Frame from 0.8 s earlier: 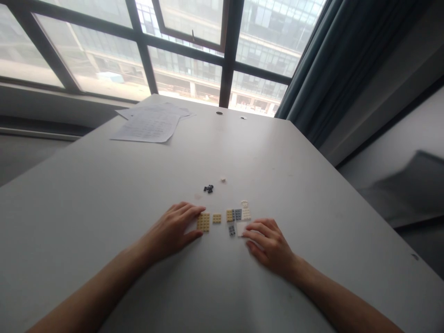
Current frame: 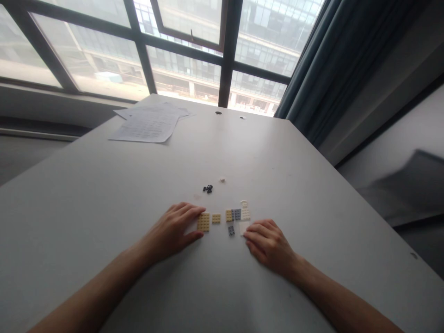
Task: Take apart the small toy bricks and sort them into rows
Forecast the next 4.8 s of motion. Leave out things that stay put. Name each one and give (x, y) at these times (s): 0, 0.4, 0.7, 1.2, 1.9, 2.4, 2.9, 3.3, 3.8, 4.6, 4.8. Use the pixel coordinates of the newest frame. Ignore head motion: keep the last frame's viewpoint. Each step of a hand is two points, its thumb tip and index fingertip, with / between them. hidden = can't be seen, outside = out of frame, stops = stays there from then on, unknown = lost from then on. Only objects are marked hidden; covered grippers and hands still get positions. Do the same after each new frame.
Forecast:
black axle brick: (206, 189) (206, 189) (206, 189) (201, 191) (200, 196) stops
left hand: (201, 230)/(205, 212) (201, 230)/(205, 211) (200, 206)/(202, 194) (206, 192)/(201, 193) (197, 194)/(200, 196) (198, 197)/(200, 197) (202, 198)/(203, 195) stops
right hand: (249, 242)/(243, 238) (250, 241)/(244, 237) (250, 239)/(245, 233) (250, 238)/(245, 234) (214, 194)/(206, 195) (209, 195)/(207, 196) (208, 196)/(207, 197) (206, 197)/(207, 197) (205, 197)/(206, 197) (246, 206)/(245, 207) (251, 207)/(249, 208)

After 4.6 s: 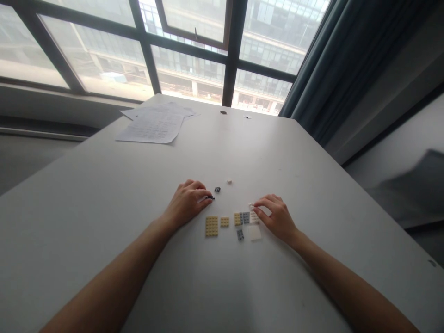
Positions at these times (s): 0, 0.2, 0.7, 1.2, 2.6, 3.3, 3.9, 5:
black axle brick: (211, 197) (210, 197) (227, 218) (241, 249) stops
small black square brick: (217, 190) (217, 190) (217, 190) (217, 190) (217, 190) (217, 188) (242, 203) (242, 204)
left hand: (211, 199)/(212, 197) (212, 199)/(211, 198) (228, 220)/(228, 216) (242, 252)/(241, 251) (239, 244)/(237, 249) (217, 189)/(218, 185) (242, 208)/(247, 205) (242, 208)/(244, 206)
right hand: (255, 208)/(254, 210) (260, 209)/(258, 210) (261, 208)/(259, 209) (261, 209)/(259, 209) (248, 247)/(246, 245) (253, 242)/(251, 240) (244, 205)/(244, 208) (244, 207)/(246, 194)

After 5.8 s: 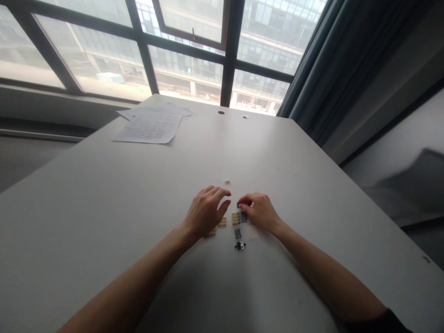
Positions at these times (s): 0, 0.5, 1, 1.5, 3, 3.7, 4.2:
tiny white brick: (228, 181) (228, 181) (228, 181) (227, 183) (247, 189) (255, 197) (258, 201)
left hand: (228, 200)/(230, 197) (227, 200)/(229, 197) (202, 184)/(202, 184) (205, 188)/(205, 189) (206, 192)/(208, 193) stops
right hand: (241, 205)/(238, 205) (239, 203)/(237, 205) (228, 183)/(229, 176) (228, 183)/(224, 184) (250, 190)/(246, 187) (256, 198)/(254, 198) (261, 200)/(258, 200)

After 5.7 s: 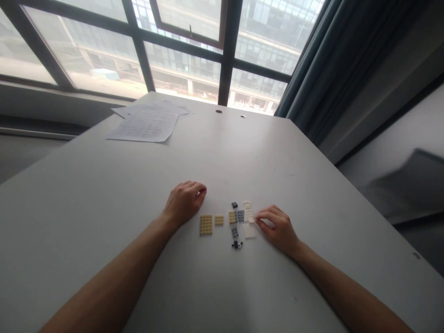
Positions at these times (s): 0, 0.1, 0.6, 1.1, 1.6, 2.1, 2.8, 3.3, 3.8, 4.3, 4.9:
tan, gray and white brick group: (240, 216) (240, 216) (240, 216) (240, 216) (240, 216) (240, 216) (240, 216) (240, 216) (247, 212) (287, 208) (289, 209)
small black square brick: (234, 204) (234, 204) (234, 204) (234, 204) (234, 204) (234, 204) (277, 196) stops
white arch piece: (246, 203) (246, 203) (246, 203) (246, 203) (267, 200) (288, 198) stops
left hand: (204, 191)/(205, 193) (203, 191)/(205, 193) (195, 183)/(195, 182) (201, 225)/(205, 212) (205, 271)/(217, 224) (204, 269)/(215, 223) unknown
right hand: (259, 220)/(256, 221) (262, 218)/(259, 220) (268, 211)/(265, 211) (257, 217)/(254, 207) (269, 215)/(264, 202) (247, 221)/(244, 201) (273, 207)/(273, 192) (222, 252)/(231, 214) (234, 247)/(239, 215) (282, 232)/(281, 210) (226, 258)/(228, 222)

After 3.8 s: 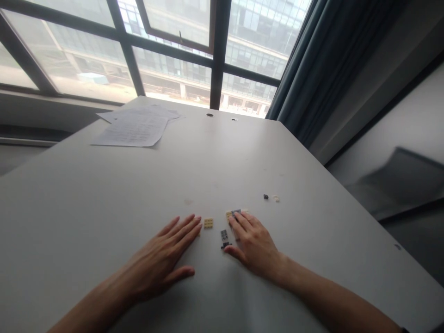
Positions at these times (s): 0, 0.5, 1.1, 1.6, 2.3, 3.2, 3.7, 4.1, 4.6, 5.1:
large tan plate: hidden hidden (198, 227) (205, 220) hidden hidden (228, 208) (233, 206) (250, 206) (251, 206)
small tan plate: (208, 223) (208, 223) (208, 223) (227, 214) hidden hidden hidden (263, 207) stops
tan, gray and white brick group: (237, 214) (277, 208) stops
left hand: (193, 270)/(203, 226) (193, 269)/(204, 226) (185, 275)/(201, 229) (200, 259)/(211, 218) (246, 225)/(247, 204) (216, 228)/(225, 212) (228, 235)/(235, 210) (239, 234)/(242, 211) (260, 233)/(258, 210) (263, 234)/(261, 210)
right hand: (224, 250)/(228, 217) (271, 232)/(271, 211) (215, 261)/(217, 224) (221, 240)/(224, 215) (254, 225)/(254, 207) (232, 221)/(229, 210) (239, 215)/(235, 210) (272, 202)/(267, 196) (283, 217)/(279, 208) (283, 216)/(280, 206)

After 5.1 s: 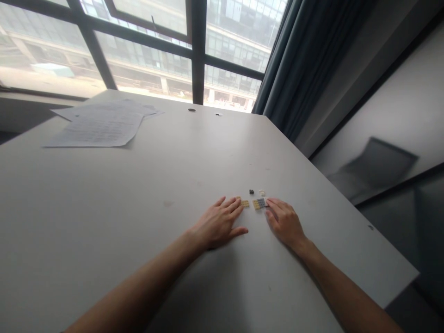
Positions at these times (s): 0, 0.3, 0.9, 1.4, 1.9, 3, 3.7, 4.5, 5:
flat white tile: (224, 232) (224, 232) (224, 232) (224, 232) (223, 231) hidden (269, 220) stops
tiny white brick: (227, 222) (227, 222) (227, 222) (227, 222) (227, 222) (227, 222) (227, 222) (266, 207) (266, 210)
left hand: (248, 231)/(247, 207) (246, 233)/(245, 206) (250, 233)/(247, 207) (218, 205)/(218, 187) (200, 258)/(209, 233) (263, 248)/(259, 223) (194, 212)/(197, 204) (197, 217)/(200, 212) (197, 218)/(201, 213)
right hand: (269, 211)/(265, 201) (253, 219)/(250, 206) (263, 210)/(259, 199) (267, 208)/(264, 200) (223, 261)/(220, 235) (272, 234)/(269, 220) (235, 226)/(230, 217) (269, 209)/(265, 211) (258, 221)/(250, 219)

